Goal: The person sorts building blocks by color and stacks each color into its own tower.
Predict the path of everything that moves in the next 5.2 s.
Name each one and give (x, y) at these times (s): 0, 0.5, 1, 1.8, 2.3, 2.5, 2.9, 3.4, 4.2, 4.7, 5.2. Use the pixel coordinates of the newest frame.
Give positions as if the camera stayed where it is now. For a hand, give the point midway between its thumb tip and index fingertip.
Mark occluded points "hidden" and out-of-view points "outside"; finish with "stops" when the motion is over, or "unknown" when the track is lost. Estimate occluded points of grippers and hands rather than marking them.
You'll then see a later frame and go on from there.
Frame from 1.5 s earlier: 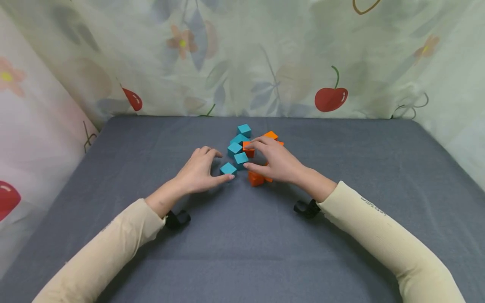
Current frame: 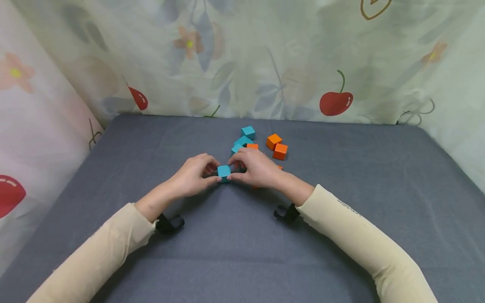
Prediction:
blue cube: (224, 173) (207, 175) (198, 174) stops
blue cube: (245, 161) (245, 161) (245, 161) (245, 161) (245, 161) (245, 161) (245, 161) (245, 162) (240, 162) (226, 166) (215, 171)
left hand: (221, 173) (205, 175) (195, 172) stops
right hand: (229, 172) (214, 175) (204, 174) (204, 173) (216, 167) (222, 164) (233, 161) (242, 162) (239, 162) (226, 165) (215, 171)

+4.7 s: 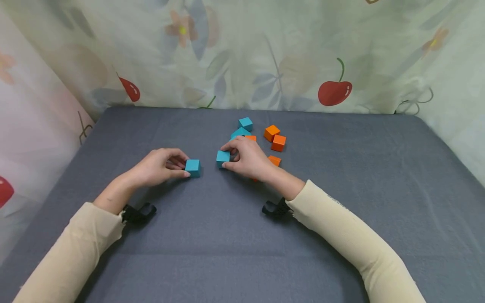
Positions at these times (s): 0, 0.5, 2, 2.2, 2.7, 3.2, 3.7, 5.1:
blue cube: (223, 159) (212, 165) (205, 169) stops
blue cube: (235, 143) (235, 143) (235, 143) (235, 143) (236, 143) (236, 144) (232, 141) (198, 156)
right hand: (223, 158) (212, 164) (217, 151) (223, 145) (233, 142) (235, 143) (231, 141) (199, 155)

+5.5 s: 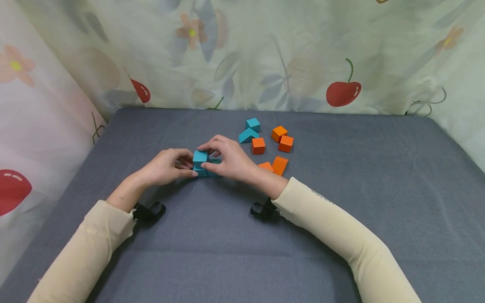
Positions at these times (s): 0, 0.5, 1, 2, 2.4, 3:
right hand: (202, 158) (200, 159) (209, 152) (240, 127) (247, 125) (253, 123)

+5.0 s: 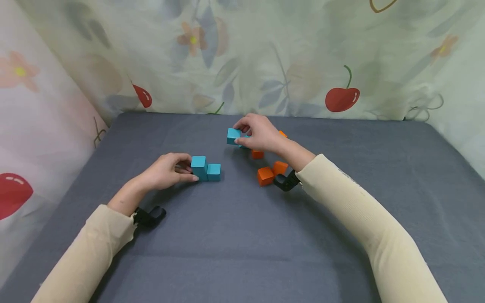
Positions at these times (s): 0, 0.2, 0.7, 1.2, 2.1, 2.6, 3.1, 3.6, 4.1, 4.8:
blue cube: (234, 136) (229, 141) (221, 154) (217, 163) (213, 163) stops
right hand: (236, 137) (231, 142) (224, 154) (219, 163) (213, 164) (222, 148) (234, 137) (242, 134) (248, 136) (248, 139)

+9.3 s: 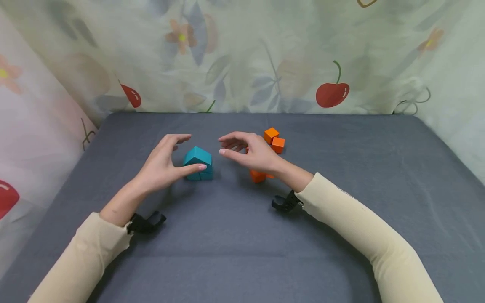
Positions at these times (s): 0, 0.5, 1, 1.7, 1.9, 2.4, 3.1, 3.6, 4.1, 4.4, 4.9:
left hand: (199, 151) (216, 142) (242, 153) (255, 165) (256, 166) (256, 174) (256, 171) (256, 170) (251, 168) stops
right hand: (222, 147) (241, 146) (255, 150) (261, 164) (261, 167) (261, 170) (262, 168) (267, 165) (260, 152) (256, 145) (255, 144)

